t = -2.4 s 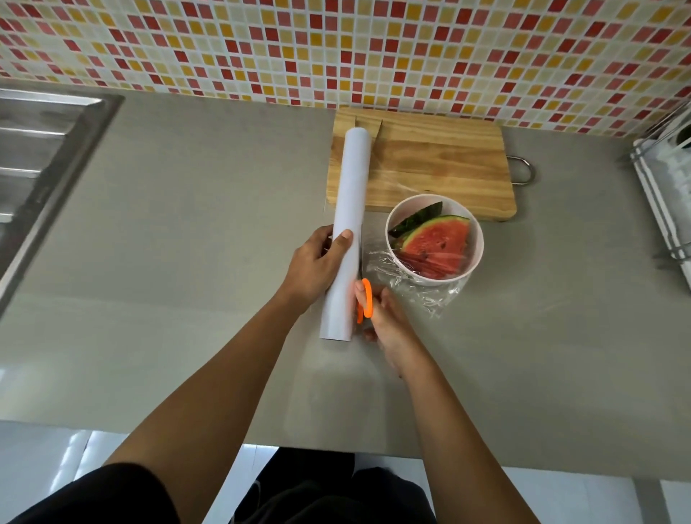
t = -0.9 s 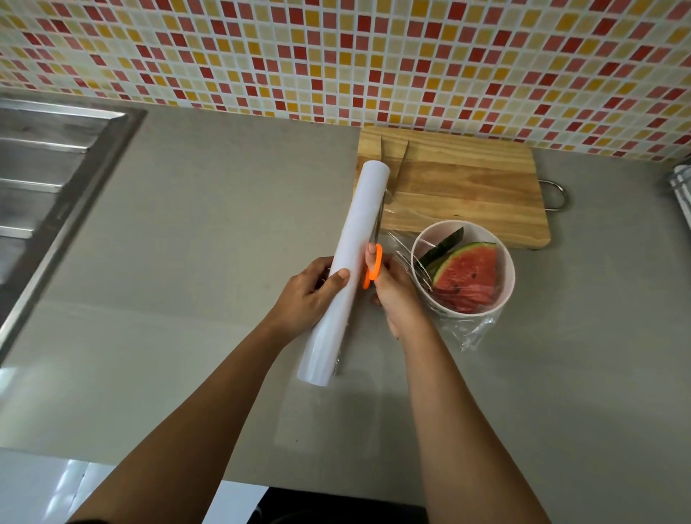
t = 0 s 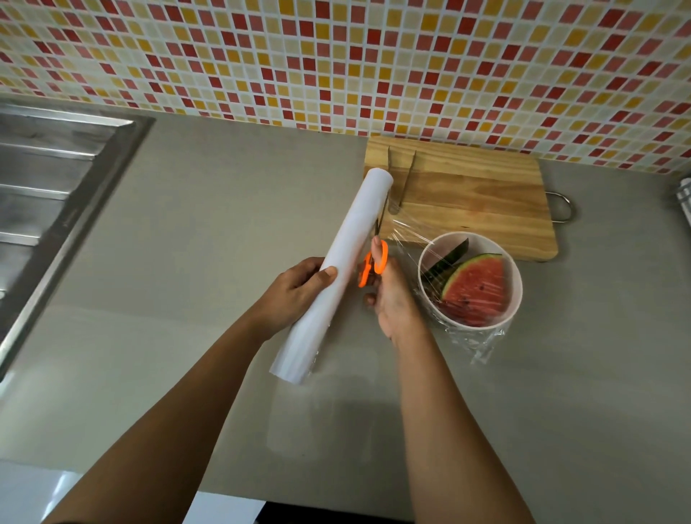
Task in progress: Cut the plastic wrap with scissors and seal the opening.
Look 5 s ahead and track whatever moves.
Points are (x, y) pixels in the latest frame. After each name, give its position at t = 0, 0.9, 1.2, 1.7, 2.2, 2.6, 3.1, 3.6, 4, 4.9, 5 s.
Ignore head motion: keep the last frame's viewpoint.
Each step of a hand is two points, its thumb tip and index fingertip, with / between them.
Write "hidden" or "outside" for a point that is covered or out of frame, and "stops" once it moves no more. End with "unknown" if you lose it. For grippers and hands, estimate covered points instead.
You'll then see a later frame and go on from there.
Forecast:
white roll of plastic wrap: (335, 272) (281, 294) (276, 295) (279, 295) (286, 295) stops
orange-handled scissors: (376, 248) (364, 227) (324, 310) (312, 331) (387, 323) stops
plastic-covered bowl of watermelon: (470, 281) (470, 281) (470, 281) (470, 281) (470, 281) (468, 283) (450, 305) stops
left hand: (332, 267)/(340, 269) (274, 285)/(291, 292) (273, 286)/(283, 293) (275, 292)/(264, 303) (282, 245)/(283, 230) (390, 270)/(415, 281) (418, 237)/(445, 262) (389, 238)/(384, 259) (420, 230)/(410, 265) (422, 260)/(430, 260) (422, 262)/(434, 259)
right hand: (369, 235)/(361, 259) (354, 225)/(349, 242) (321, 314)/(334, 317) (317, 331)/(331, 324) (472, 226)/(476, 225) (554, 238)/(510, 247) (516, 243)/(478, 272) (495, 244)/(491, 259) (481, 238)/(470, 262) (485, 264)/(485, 244) (490, 269)/(489, 243)

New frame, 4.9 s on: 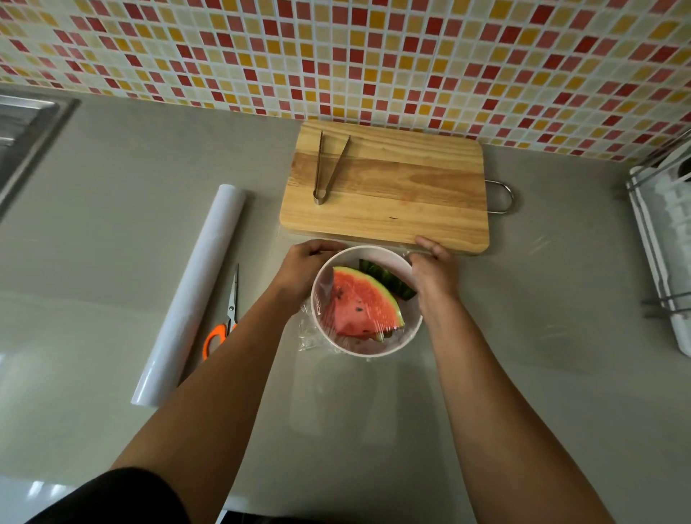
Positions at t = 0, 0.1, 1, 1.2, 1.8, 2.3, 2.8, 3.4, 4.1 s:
plastic-covered bowl of watermelon: (367, 300) (367, 301) (368, 301) (368, 301) (369, 302) (353, 305) (367, 306) stops
left hand: (341, 253)/(349, 254) (341, 256)/(352, 252) (282, 230)/(288, 222) (325, 256)/(333, 238) (290, 274)/(309, 258) (252, 234)/(277, 239) (313, 241)/(334, 277) (354, 272)/(349, 272) (304, 235)/(319, 223)
right hand: (411, 258)/(414, 236) (416, 263)/(418, 235) (461, 251)/(456, 229) (430, 267)/(401, 245) (443, 248)/(392, 250) (436, 290)/(413, 282) (421, 265)/(396, 287) (390, 278)/(390, 281) (432, 236)/(414, 226)

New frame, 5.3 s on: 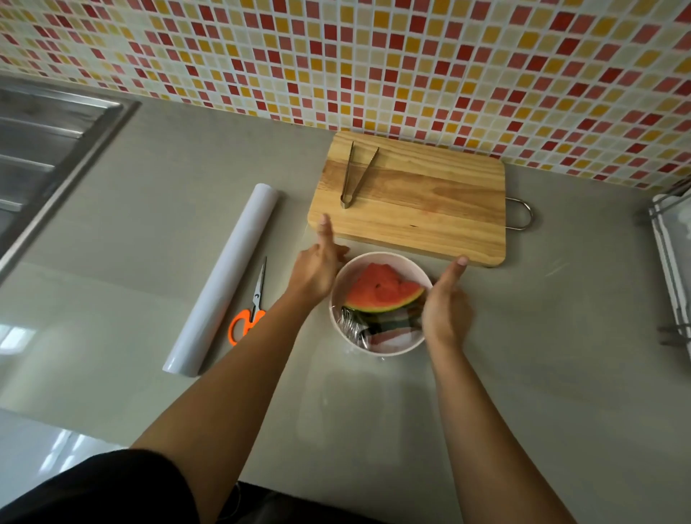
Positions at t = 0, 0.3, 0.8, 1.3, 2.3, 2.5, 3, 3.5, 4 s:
plastic-covered bowl of watermelon: (382, 304) (381, 303) (383, 296) (386, 291) (383, 287) (383, 288) (385, 290) (384, 291) (380, 298)
left hand: (320, 214)/(355, 257) (326, 294)/(334, 280) (324, 301)/(335, 285) (333, 258)/(351, 246) (352, 226)/(380, 240) (357, 220)/(379, 243) (366, 213)/(391, 243) (321, 260)/(359, 256) (317, 276)/(351, 270)
right hand: (464, 259)/(421, 288) (440, 257)/(403, 257) (457, 282)/(427, 270) (434, 253)/(409, 241) (445, 239)/(402, 235) (442, 237)/(404, 240) (447, 230)/(395, 238) (458, 275)/(414, 260) (456, 309)/(423, 278)

